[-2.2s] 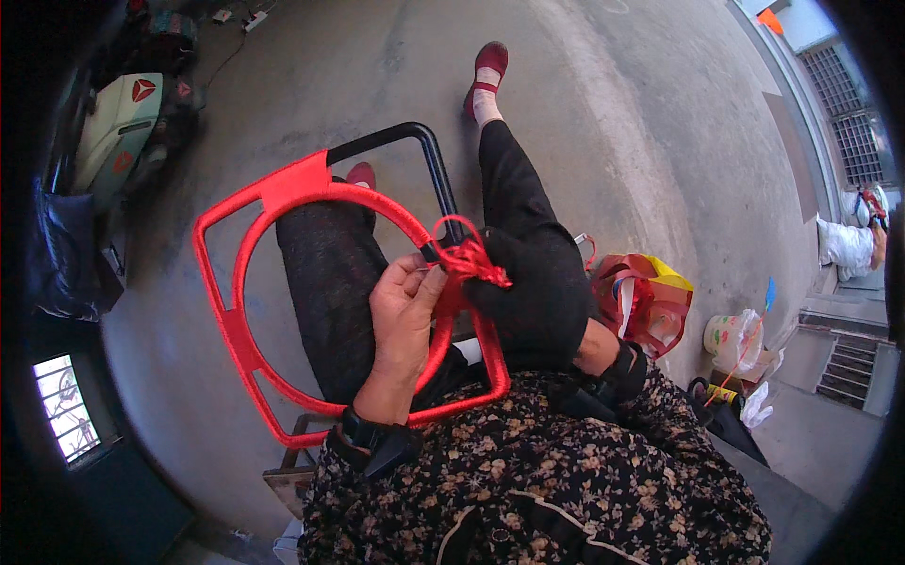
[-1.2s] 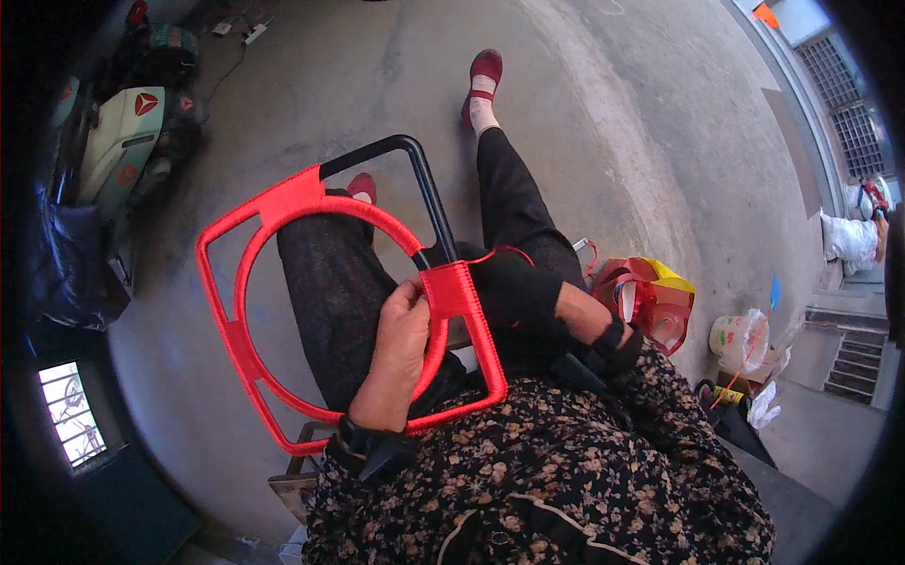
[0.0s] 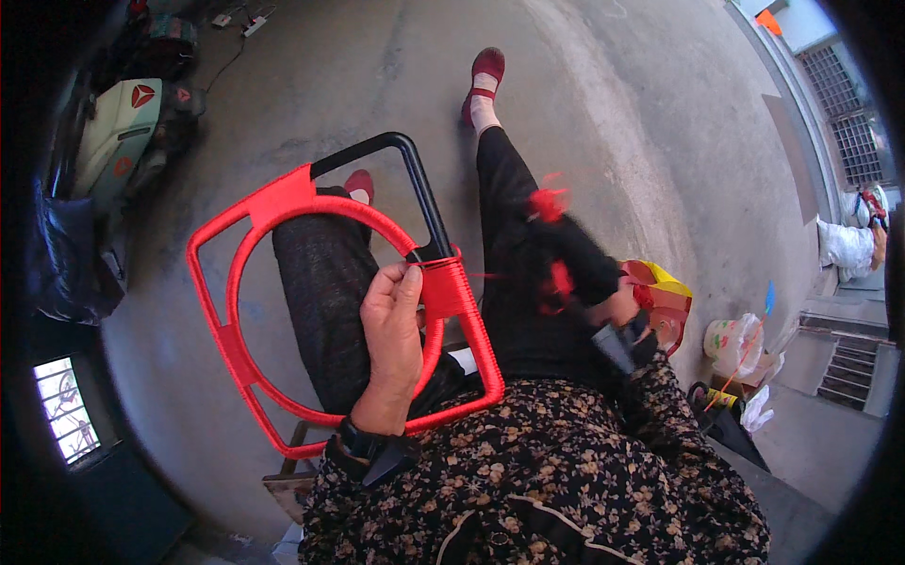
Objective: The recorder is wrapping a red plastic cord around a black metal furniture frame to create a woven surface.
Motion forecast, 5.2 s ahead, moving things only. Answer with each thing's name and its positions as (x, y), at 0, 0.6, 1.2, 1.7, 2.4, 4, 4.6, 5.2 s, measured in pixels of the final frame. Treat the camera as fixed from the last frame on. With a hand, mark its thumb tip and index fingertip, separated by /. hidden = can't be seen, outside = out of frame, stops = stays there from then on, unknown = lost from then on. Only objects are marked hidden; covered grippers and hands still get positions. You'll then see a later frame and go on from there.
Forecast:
bundle of red plastic cord: (552, 240) (530, 236) (507, 187) (403, 238) (483, 226) (668, 239) (462, 254) (427, 263)
left hand: (407, 270)/(418, 267) (414, 270)/(433, 281) (404, 277)/(405, 258) (403, 278)/(402, 255) (411, 278)/(407, 247) (429, 281)/(432, 280) (419, 280)/(436, 274) (411, 284)/(402, 269)
right hand: (539, 247)/(523, 236) (538, 195)/(522, 206) (501, 206)/(512, 167) (470, 258)/(454, 243) (496, 237)/(487, 217) (655, 228)/(652, 217) (457, 295)/(444, 276) (436, 272)/(424, 248)

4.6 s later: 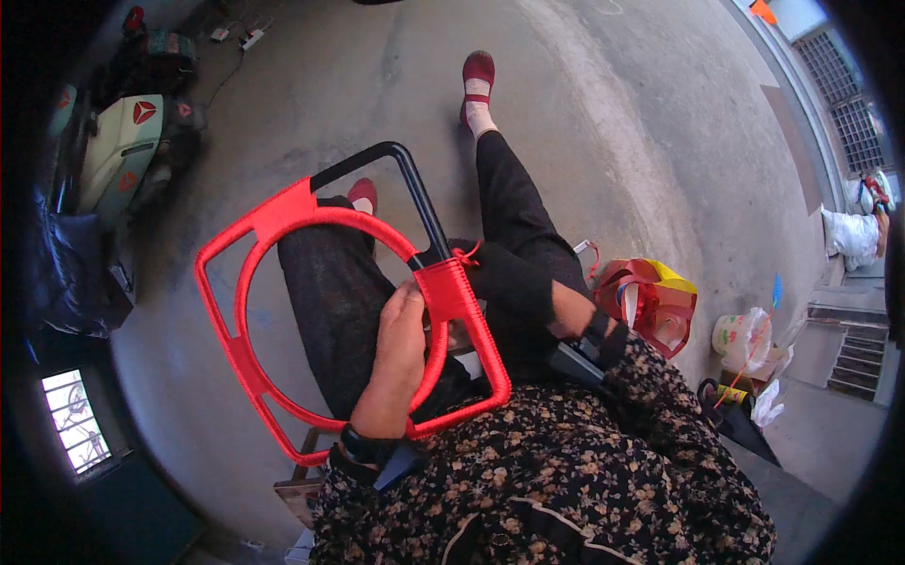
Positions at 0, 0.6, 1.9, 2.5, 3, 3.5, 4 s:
bundle of red plastic cord: (464, 260) (426, 270) (501, 230) (487, 255) (520, 251) (400, 276) (385, 263)
left hand: (421, 287)/(438, 281) (411, 292)/(401, 277) (448, 287)/(459, 278) (420, 277)/(431, 277) (430, 280)/(448, 286) (374, 279)/(393, 253) (410, 283)/(414, 266)
right hand: (459, 300)/(446, 283) (435, 279)/(423, 255) (500, 208)/(482, 211) (466, 263)/(467, 262) (517, 245)/(508, 243) (434, 271)/(405, 251) (456, 270)/(448, 262)

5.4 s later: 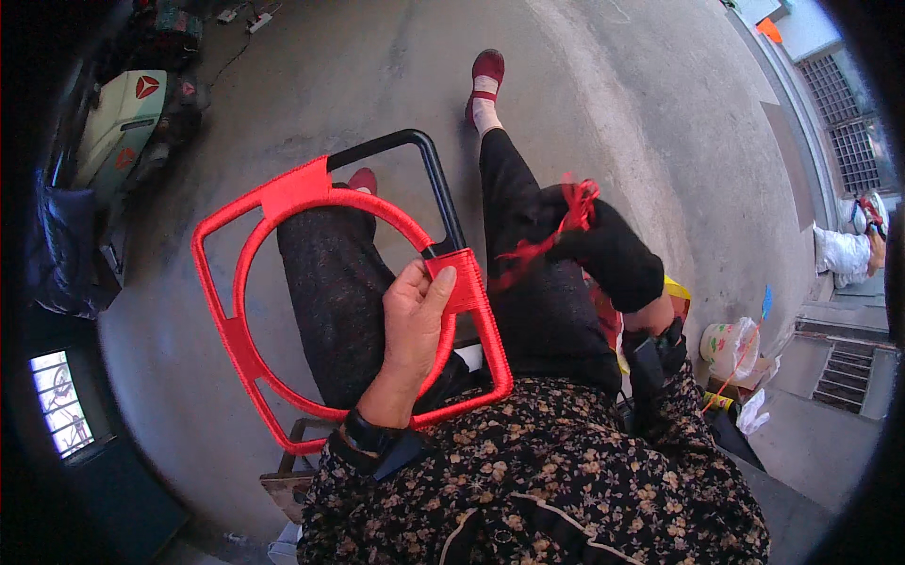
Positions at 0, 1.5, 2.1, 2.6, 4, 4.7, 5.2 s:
bundle of red plastic cord: (556, 229) (487, 241) (586, 202) (557, 220) (398, 249) (517, 259) (496, 271)
left hand: (446, 267)/(453, 261) (401, 273)/(390, 259) (414, 256)/(427, 255) (455, 269)/(473, 265) (433, 270)/(428, 255) (421, 263)/(424, 249) (434, 262)/(436, 257)
right hand: (554, 233)/(544, 200) (489, 258)/(474, 227) (579, 209)/(568, 199) (550, 214)/(546, 204) (454, 260)/(443, 248) (502, 250)/(492, 219) (468, 252)/(464, 249)

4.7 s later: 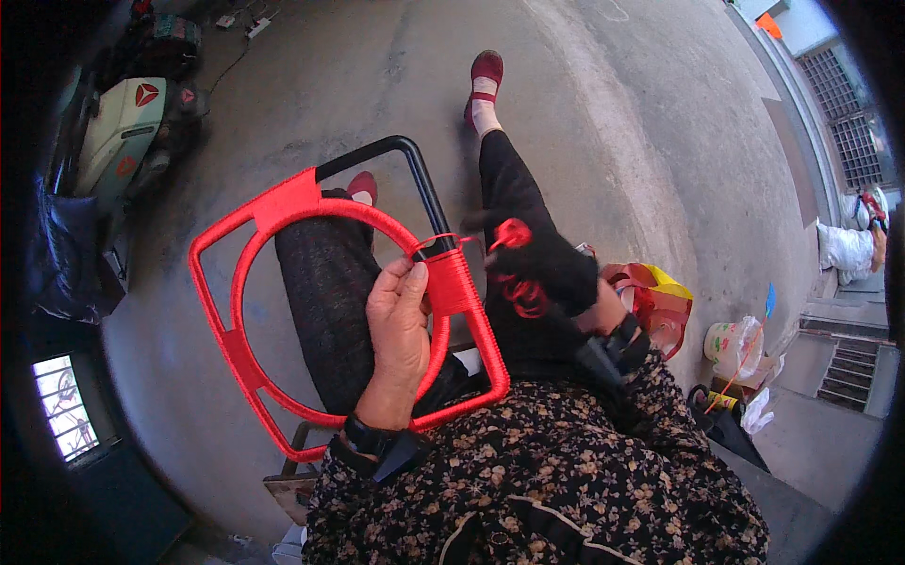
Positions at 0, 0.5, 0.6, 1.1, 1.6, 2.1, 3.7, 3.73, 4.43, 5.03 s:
bundle of red plastic cord: (515, 263) (492, 276) (494, 276) (649, 228) (505, 299) (407, 266) (574, 237) (554, 239) (493, 239) (515, 230)
left hand: (417, 268)/(420, 254) (430, 267)/(432, 262) (430, 267)/(434, 262) (454, 270)/(467, 267) (427, 276)/(433, 266) (403, 276)/(406, 270) (407, 273)/(414, 269) (405, 271)/(412, 266) (407, 265)/(402, 257) (452, 274)/(463, 268)
right hand: (499, 254)/(488, 223) (463, 257)/(460, 254) (464, 260)/(461, 259) (662, 210)/(653, 206) (544, 310)/(526, 285) (474, 225)/(459, 202) (574, 206)/(565, 193) (551, 216)/(543, 206) (475, 230)/(468, 242) (520, 192)/(507, 203)

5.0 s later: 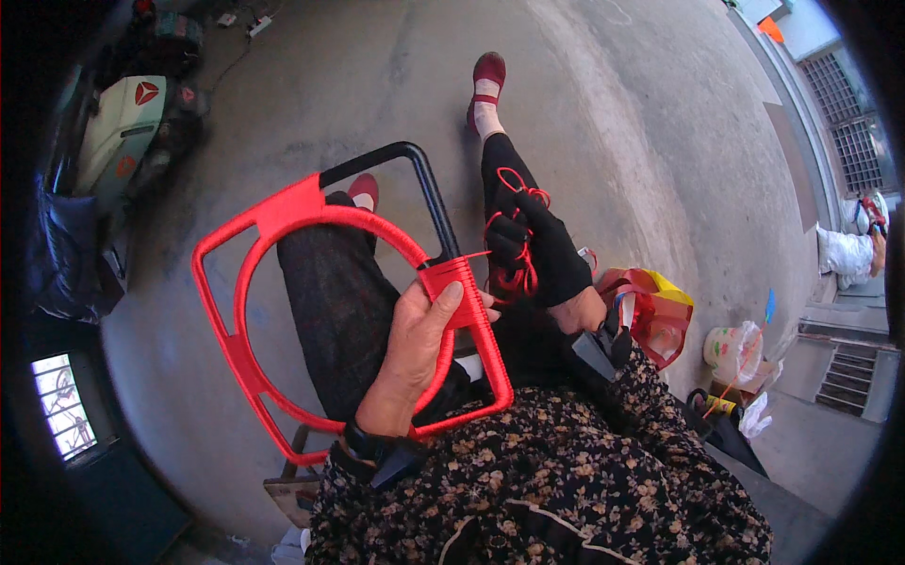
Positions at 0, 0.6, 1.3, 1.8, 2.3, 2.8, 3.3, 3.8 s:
bundle of red plastic cord: (519, 237) (508, 268) (516, 274) (496, 278) (503, 277) (509, 281) (581, 219) (412, 256)
left hand: (456, 281)/(466, 275) (426, 279)/(440, 278) (458, 287)/(461, 287) (422, 294)/(427, 280) (423, 277)/(423, 269) (432, 283)/(437, 293) (404, 272)/(429, 270) (399, 279)/(407, 257)
right hand: (524, 199)/(511, 210) (479, 262)/(485, 270) (488, 269)/(493, 276) (465, 273)/(473, 278) (473, 275)/(480, 274) (490, 272)/(491, 277) (573, 189)/(566, 181) (487, 254)/(472, 242)

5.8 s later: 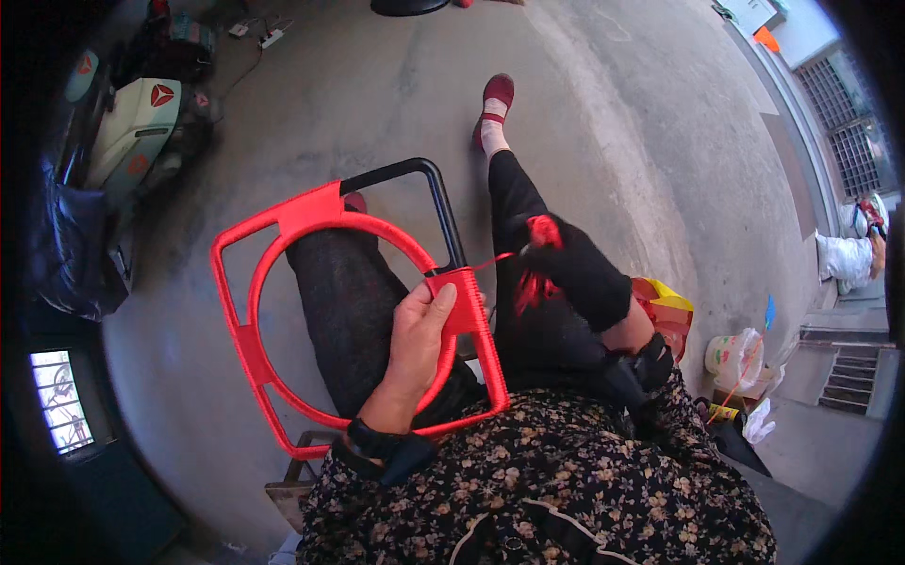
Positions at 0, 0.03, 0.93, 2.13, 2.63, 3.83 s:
bundle of red plastic cord: (537, 258) (541, 259) hidden (597, 208) (528, 247) (400, 268)
left hand: (448, 285)/(464, 281) (451, 286)/(469, 282) (444, 292)/(448, 278) (418, 272)/(427, 265) (422, 274)/(427, 265) (409, 279)/(392, 250)
right hand: (526, 245)/(517, 238) (538, 235)/(526, 230) (475, 301)/(457, 287) (582, 240)/(569, 219) (511, 264)/(499, 247) (433, 259)/(403, 240)

